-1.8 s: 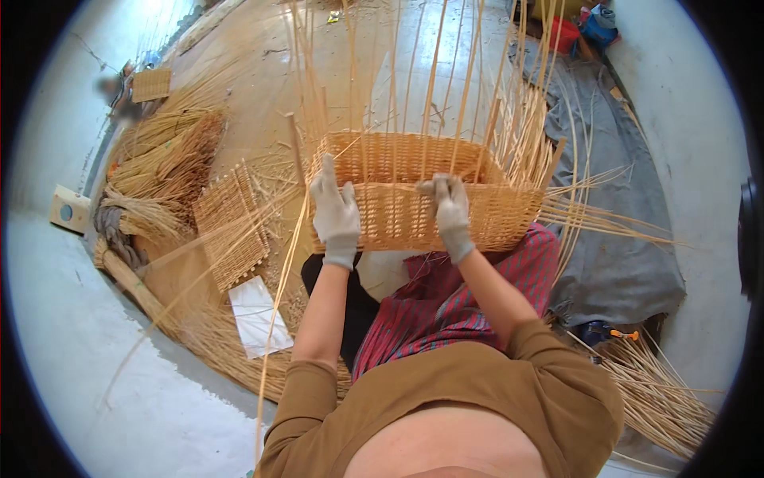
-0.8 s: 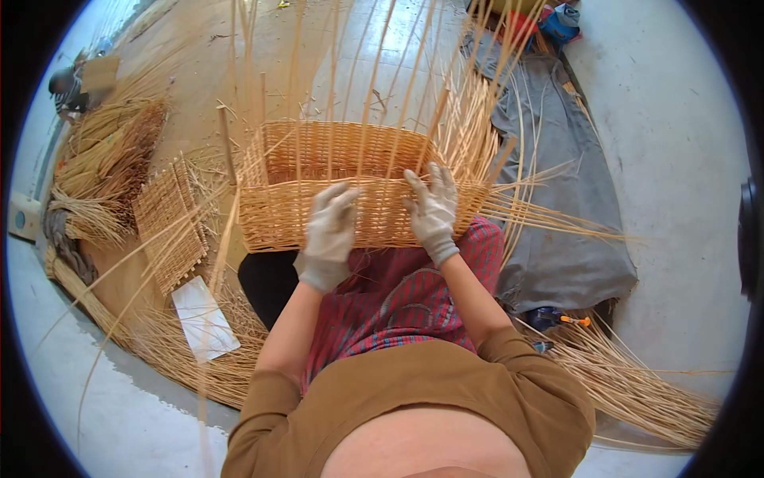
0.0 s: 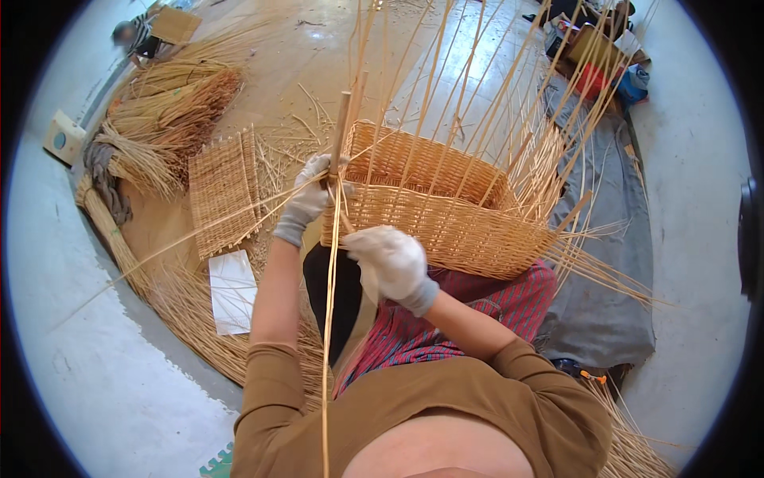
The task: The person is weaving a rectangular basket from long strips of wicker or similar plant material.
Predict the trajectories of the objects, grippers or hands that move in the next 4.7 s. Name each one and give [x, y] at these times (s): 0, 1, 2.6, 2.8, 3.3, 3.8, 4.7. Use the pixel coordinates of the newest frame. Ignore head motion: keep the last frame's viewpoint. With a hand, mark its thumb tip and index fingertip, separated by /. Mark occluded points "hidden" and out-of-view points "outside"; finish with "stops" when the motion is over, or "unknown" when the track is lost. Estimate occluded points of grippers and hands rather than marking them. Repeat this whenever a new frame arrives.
long wicker strip: [327, 329] [327, 329] [403, 134] [456, 164] [508, 217] hidden hidden
left hand: [349, 188]/[346, 163] [392, 215]/[401, 177] [386, 219]/[383, 171] [381, 217]/[385, 171] [412, 216]/[431, 186] [458, 230]/[470, 206] [448, 216]/[472, 212]
right hand: [357, 252]/[354, 247] [459, 157]/[481, 131] [411, 140]/[415, 114] [449, 160]/[476, 134] [509, 208]/[511, 198] [485, 236]/[482, 229] [517, 239]/[528, 221]

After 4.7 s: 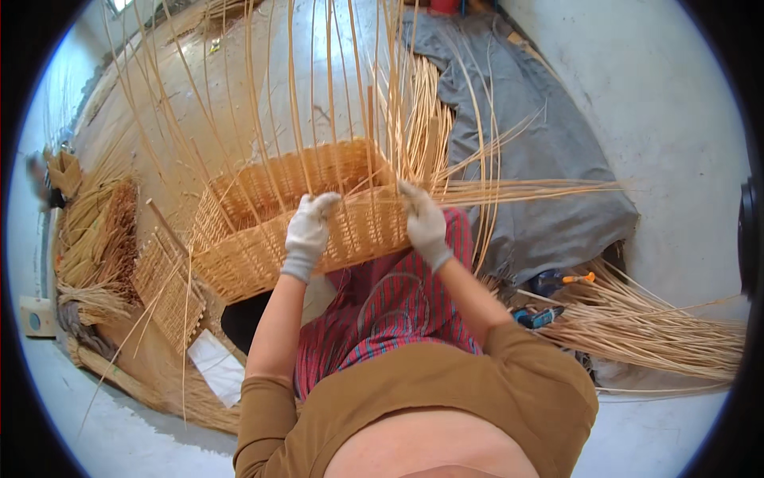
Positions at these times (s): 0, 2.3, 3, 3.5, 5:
long wicker strip: [129, 335] [275, 224] [326, 204] hidden hidden
left hand: [318, 218]/[337, 200] [205, 240]/[200, 241] [266, 237]/[262, 204] [313, 223]/[314, 198] [215, 253]/[203, 245]
right hand: [396, 199]/[395, 177] [289, 210]/[285, 199] [324, 188]/[327, 165] [399, 208]/[405, 174] [222, 214]/[213, 214]

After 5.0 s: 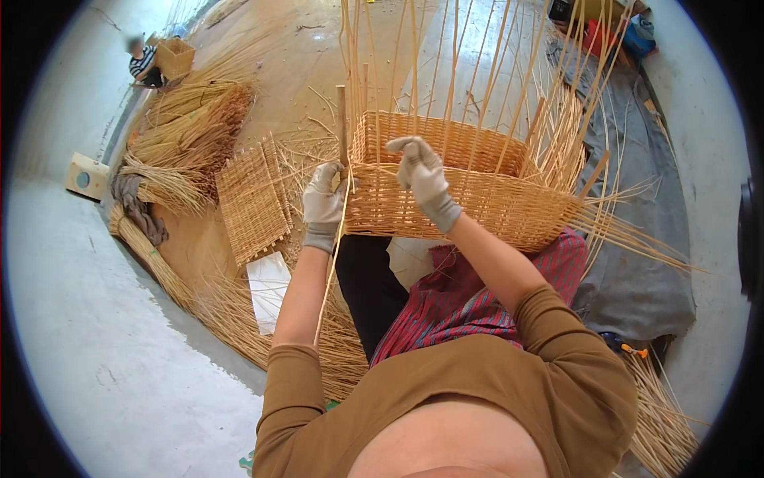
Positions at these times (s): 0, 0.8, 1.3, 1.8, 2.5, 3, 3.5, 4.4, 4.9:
short wicker strip: [332, 263] [328, 250] [365, 248] [402, 236] [389, 255] [391, 226] [329, 189] [347, 242] [411, 184]
left hand: [348, 182]/[341, 169] [423, 191]/[434, 158] [374, 175]/[352, 166] [359, 173]/[350, 160] [363, 157]/[339, 162] [385, 183]/[371, 159] [360, 169]/[343, 158] [370, 172]/[354, 145] [353, 181]/[327, 162]
right hand: [392, 147]/[379, 142] [488, 162]/[485, 150] [495, 215]/[487, 200] [391, 192]/[382, 183] [455, 177]/[444, 162] [405, 170]/[392, 137] [300, 224]/[295, 225] [350, 235]/[334, 238] [433, 193]/[433, 198]

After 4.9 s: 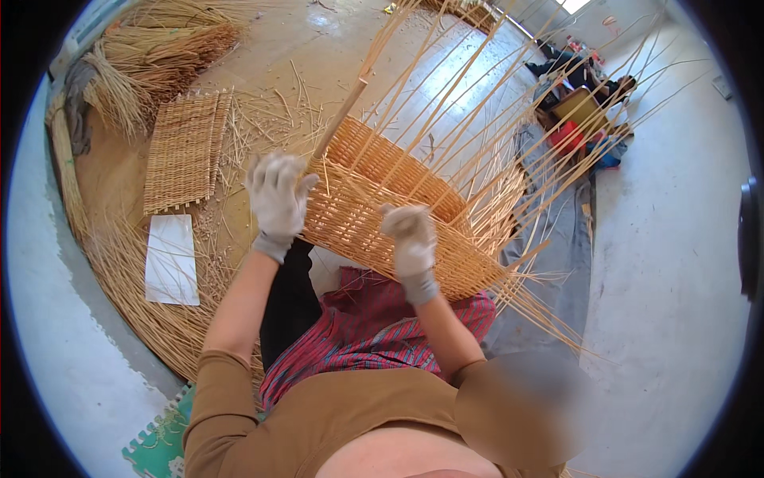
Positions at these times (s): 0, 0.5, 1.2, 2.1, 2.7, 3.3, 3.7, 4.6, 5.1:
rectangular wicker basket: [396, 213] [393, 212] [401, 218] [395, 216] [381, 213] stops
blue tape measure: hidden hidden hidden hidden hidden hidden hidden [495, 281] [544, 254]
left hand: [314, 176]/[306, 146] [365, 207]/[363, 160] [311, 167]/[303, 143] [321, 154]/[312, 144] [346, 198]/[343, 175] [355, 327]/[357, 318] [369, 308]/[375, 302] [402, 205]/[398, 197] [288, 60]/[290, 52]
right hand: [392, 221]/[391, 226] [413, 142]/[413, 109] [288, 170]/[288, 165] [380, 146]/[401, 122] [439, 362]/[439, 359] [396, 336]/[404, 329] [391, 330]/[391, 330] [481, 275]/[489, 271] [537, 244]/[539, 247]

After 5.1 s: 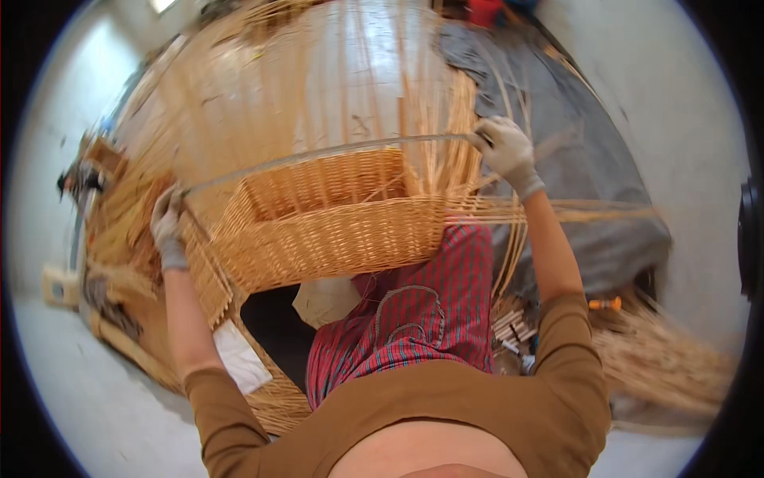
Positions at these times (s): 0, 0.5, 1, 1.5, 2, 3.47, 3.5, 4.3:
rectangular wicker basket: [328, 221] [328, 221] [323, 222] [321, 219] [317, 210] [359, 203] stops
blue tape measure: [485, 139] [468, 158] [508, 307] [471, 312] [478, 294] [469, 137] [462, 139] [409, 141]
left hand: [175, 193]/[174, 186] [172, 188]/[170, 180] [375, 176]/[376, 153] [395, 222]/[402, 197] [434, 201]/[404, 155] [200, 191]/[226, 185] [199, 197]/[223, 190] [228, 171]/[249, 178]
right hand: [469, 135]/[480, 134] [450, 161]/[464, 160] [500, 301]/[500, 302] [463, 307]/[460, 309] [490, 274]/[480, 279] [471, 94]/[459, 117] [458, 99]/[449, 120] [408, 110]/[398, 124]

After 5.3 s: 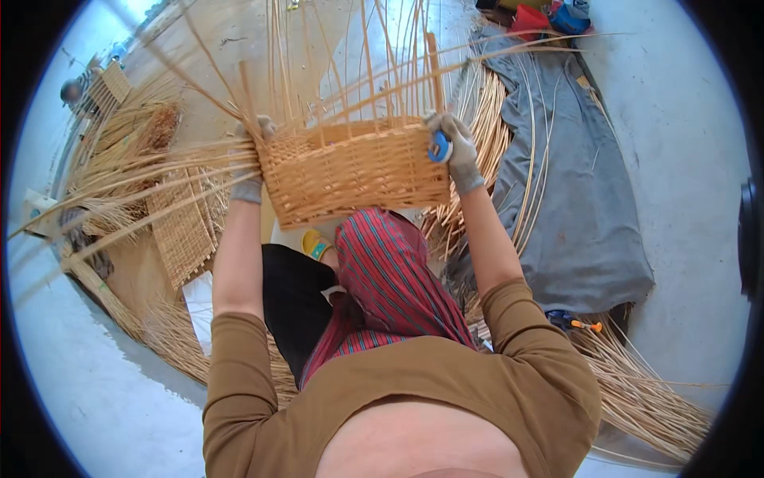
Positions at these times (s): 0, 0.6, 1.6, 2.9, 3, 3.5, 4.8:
rectangular wicker basket: [352, 167] [344, 164] [342, 140] [353, 98] [377, 127] [369, 121] [346, 76]
blue tape measure: [439, 147] [409, 140] [494, 235] [435, 117] [445, 168] [457, 285] [457, 285]
left hand: [238, 124]/[253, 121] [391, 146]/[381, 116] [329, 194]/[318, 149] [395, 122]/[389, 105] [400, 109]/[390, 89] [386, 73]/[383, 67] [354, 90]/[349, 49]
right hand: [445, 115]/[429, 126] [415, 115]/[407, 116] [493, 188]/[474, 189] [410, 132]/[418, 119] [431, 181]/[432, 173] [443, 326]/[455, 325] [421, 107]/[422, 117]

